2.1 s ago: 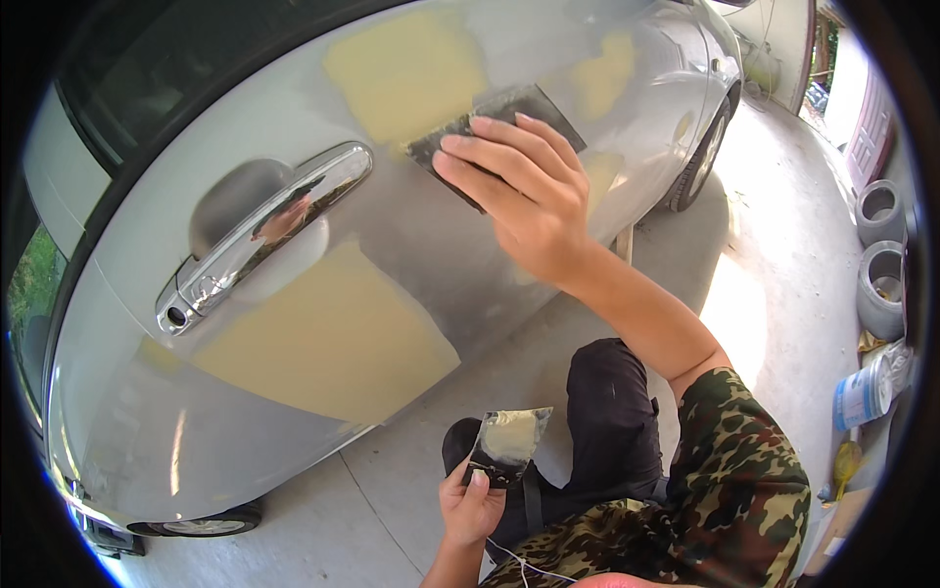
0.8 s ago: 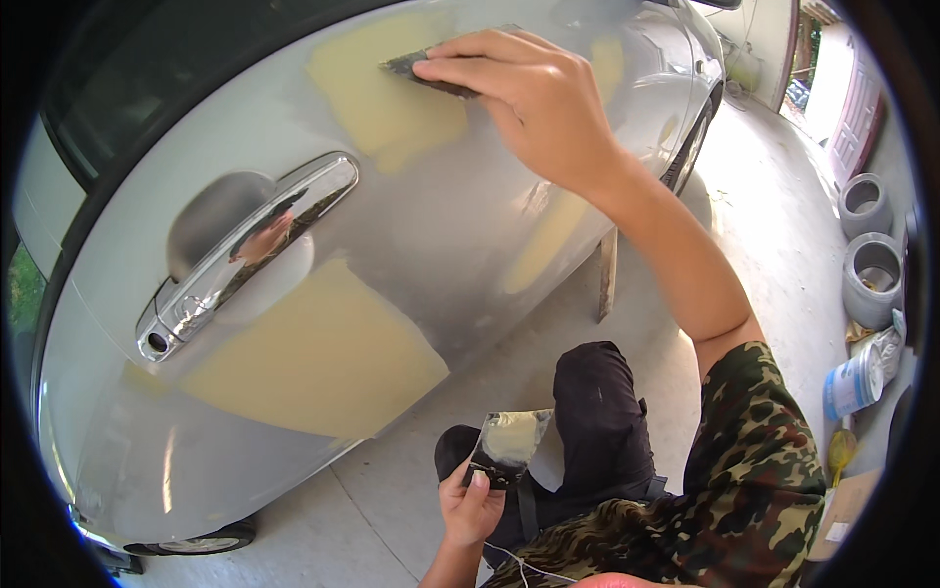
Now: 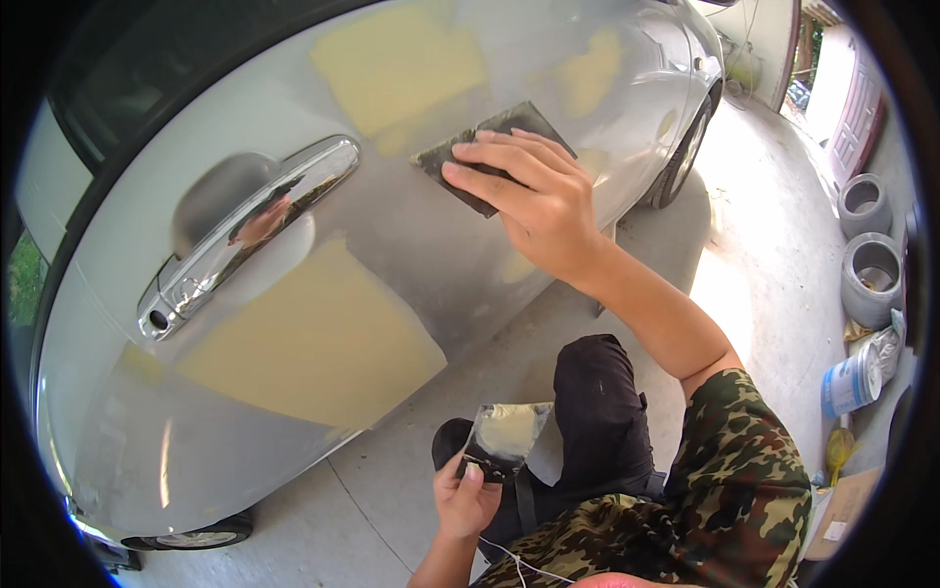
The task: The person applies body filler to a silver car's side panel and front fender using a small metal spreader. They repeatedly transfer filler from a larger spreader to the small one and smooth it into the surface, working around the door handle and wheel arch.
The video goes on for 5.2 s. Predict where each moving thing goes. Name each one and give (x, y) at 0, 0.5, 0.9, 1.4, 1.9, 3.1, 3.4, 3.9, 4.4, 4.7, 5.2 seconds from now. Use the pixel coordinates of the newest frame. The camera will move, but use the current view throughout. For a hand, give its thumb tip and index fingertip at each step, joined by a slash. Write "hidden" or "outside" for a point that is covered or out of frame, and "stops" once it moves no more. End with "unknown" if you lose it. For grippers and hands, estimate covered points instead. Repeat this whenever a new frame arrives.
metal spreader loaded with yellow filler: (504, 440) (464, 326) (470, 338) (459, 385) (457, 396) (475, 398) (481, 403) (477, 385) (478, 312) (475, 315) (467, 334)
wide dark metal spreader: (492, 154) (512, 190) (522, 192) (445, 56) (384, 45) (446, 86) (476, 114) (483, 177) (526, 195) (508, 265) (547, 204)
left hand: (468, 474)/(482, 438) (430, 369)/(430, 324) (436, 371)/(438, 332) (431, 416)/(428, 376) (428, 423)/(428, 385) (441, 423)/(450, 396) (446, 427)/(457, 398) (445, 417)/(449, 376) (439, 347)/(445, 311) (437, 340)/(447, 308) (438, 365)/(440, 328)
right hand: (502, 175)/(456, 165) (547, 185)/(516, 156) (544, 199)/(517, 168) (473, 71)/(431, 51) (408, 56)/(362, 46) (495, 99)/(426, 84) (506, 133)/(450, 115) (504, 193)/(465, 176) (562, 206)/(531, 175) (535, 282)/(496, 257) (561, 206)/(525, 190)

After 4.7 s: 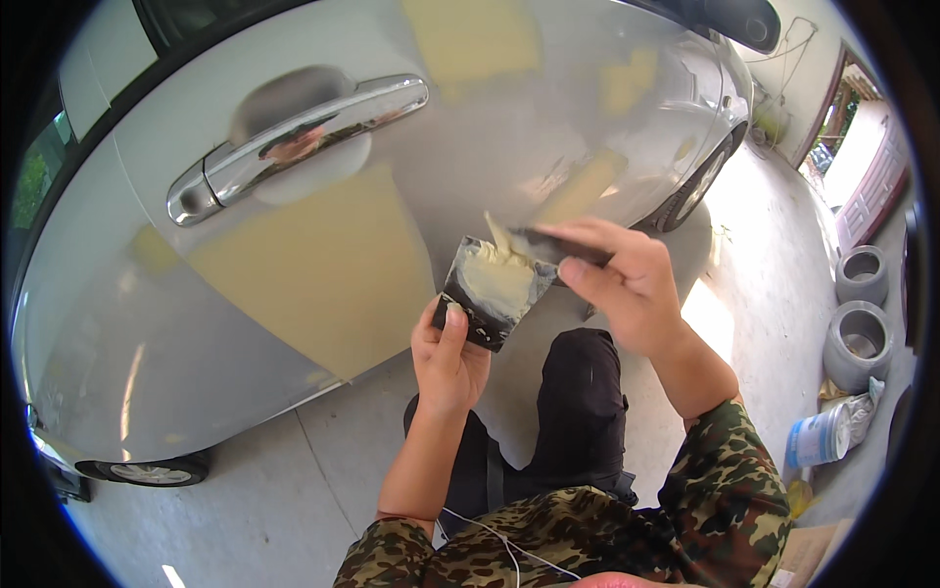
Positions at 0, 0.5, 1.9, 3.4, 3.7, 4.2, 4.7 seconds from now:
metal spreader loaded with yellow filler: (492, 291) (478, 311) (468, 341) (455, 335) (452, 338) (456, 340) (457, 346)
wide dark metal spreader: (546, 244) (592, 194) (518, 81) outside (463, 4) (517, 84) (515, 142)
left hand: (448, 310)/(464, 279) (442, 337)/(450, 299) (436, 366)/(438, 324) (426, 361)/(428, 323) (422, 363)/(423, 325) (426, 363)/(425, 324) (431, 370)/(434, 330)
right hand: (569, 267)/(537, 234) (604, 200)/(576, 175) (492, 125)/(461, 105) (509, 15)/outside (467, 24)/(426, 11) (489, 120)/(463, 101) (483, 188)/(467, 166)

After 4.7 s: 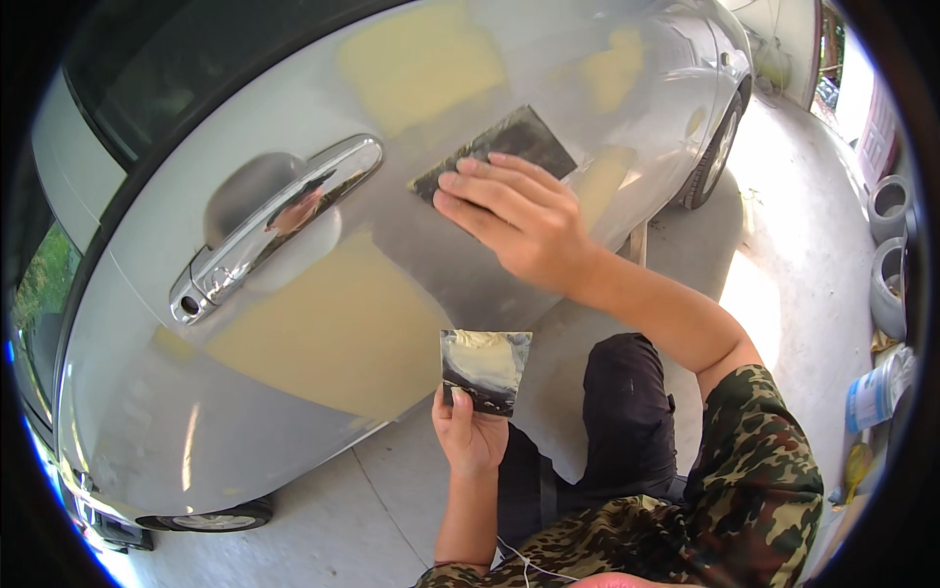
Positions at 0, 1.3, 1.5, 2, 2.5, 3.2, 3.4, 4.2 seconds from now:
metal spreader loaded with yellow filler: (482, 370) (691, 92) hidden hidden (830, 52) (759, 4) (757, 0) outside
wide dark metal spreader: (493, 162) (895, 188) hidden hidden (879, 166) (779, 16) outside outside
left hand: (458, 397)/(458, 358) (572, 77)/(606, 76) unknown
right hand: (472, 215)/(451, 198) (888, 153)/(843, 116) unknown

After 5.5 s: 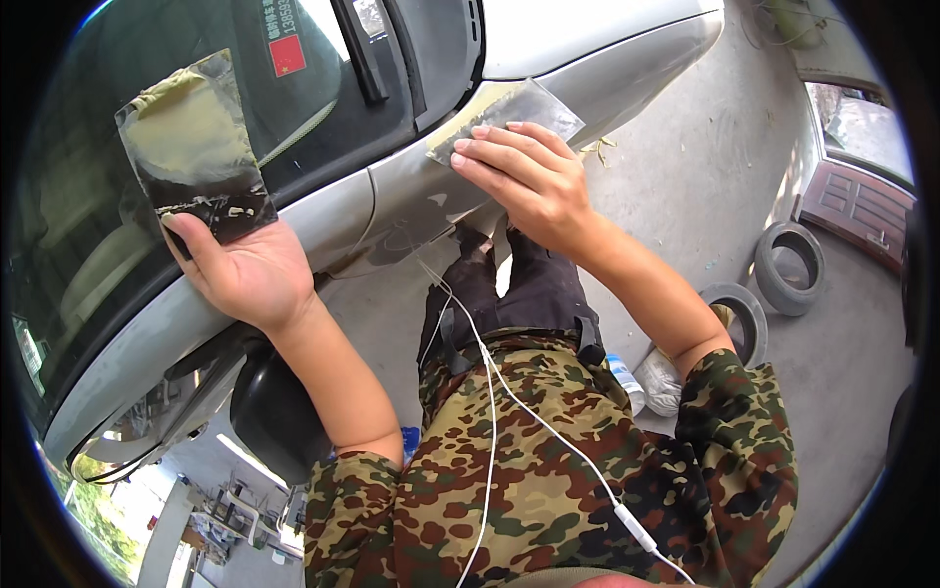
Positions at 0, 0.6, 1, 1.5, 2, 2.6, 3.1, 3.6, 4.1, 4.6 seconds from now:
metal spreader loaded with yellow filler: (194, 151) (216, 125) (236, 103) (252, 80) (246, 89) (249, 90) (256, 90) (265, 79) (273, 68) (273, 70)
wide dark metal spreader: (508, 128) (563, 131) (609, 99) (636, 104) (635, 113) (633, 107) (630, 113) (646, 99) (654, 114) (644, 113)
right hand: (487, 178)/(461, 159) (547, 187)/(525, 167) (582, 142)/(567, 119) (606, 131)/(598, 101) (605, 146)/(592, 125) (606, 143)/(593, 128) (604, 154)/(589, 136) (615, 123)/(607, 94) (623, 138)/(614, 113) (607, 143)/(598, 117)

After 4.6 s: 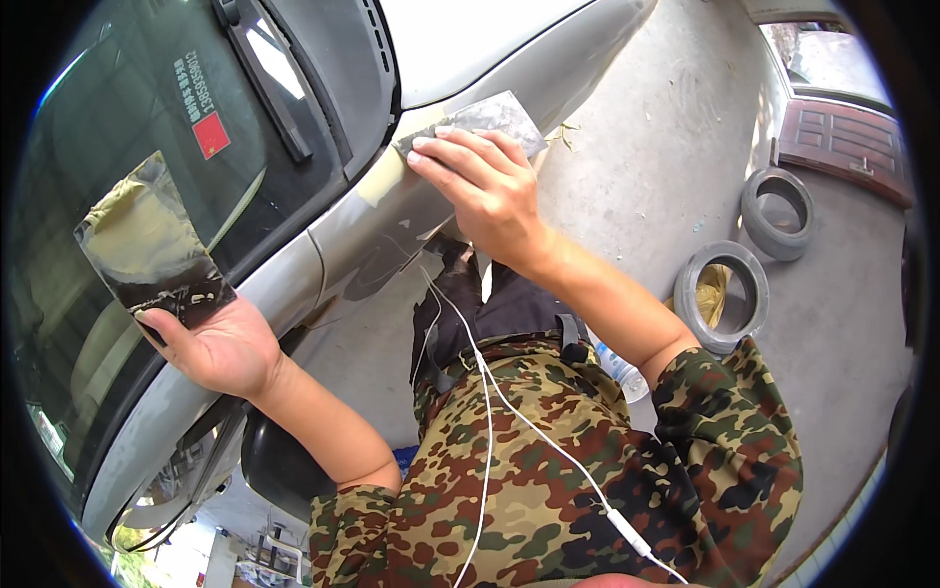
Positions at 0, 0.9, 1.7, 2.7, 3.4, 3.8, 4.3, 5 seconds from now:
wide dark metal spreader: (476, 132) (499, 111) (463, 136) (430, 156) (453, 157) (447, 157) (431, 155) (465, 171)
right hand: (444, 177)/(422, 158) (475, 147)/(449, 133) (441, 190)/(410, 182) (430, 198)/(389, 203) (453, 204)/(414, 203) (451, 204)/(408, 203) (429, 197)/(386, 196) (464, 214)/(429, 211)

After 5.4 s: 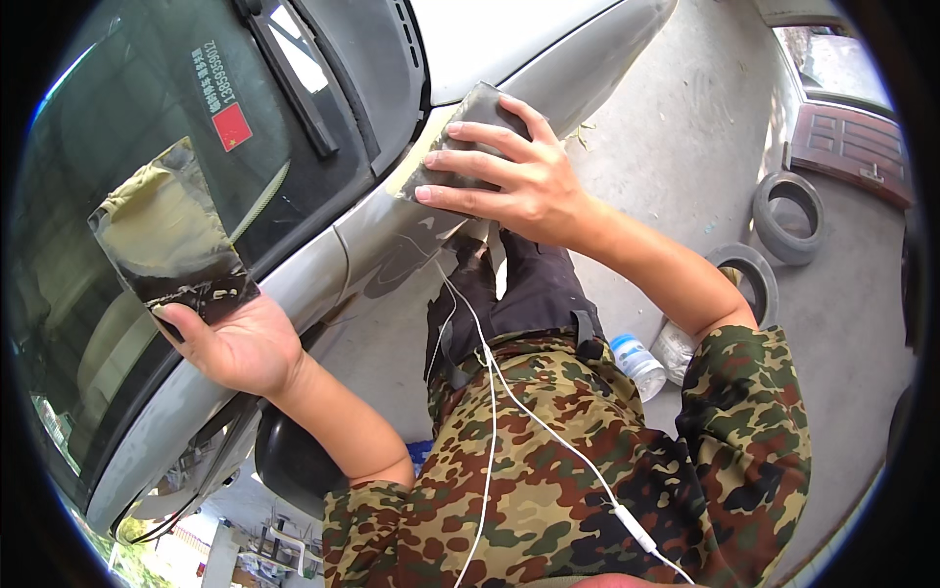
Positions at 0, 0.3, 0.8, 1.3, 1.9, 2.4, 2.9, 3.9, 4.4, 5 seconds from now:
wide dark metal spreader: (464, 148) (453, 148) (491, 155) (527, 128) (506, 121) (494, 146) (450, 154) (478, 151) (479, 153) (518, 143)
right hand: (462, 197)/(424, 194) (455, 191)/(414, 193) (487, 198)/(455, 198) (520, 159)/(487, 153) (499, 146)/(468, 132) (489, 180)/(452, 178) (456, 197)/(413, 201) (473, 198)/(438, 200) (478, 195)/(441, 197) (514, 178)/(482, 175)

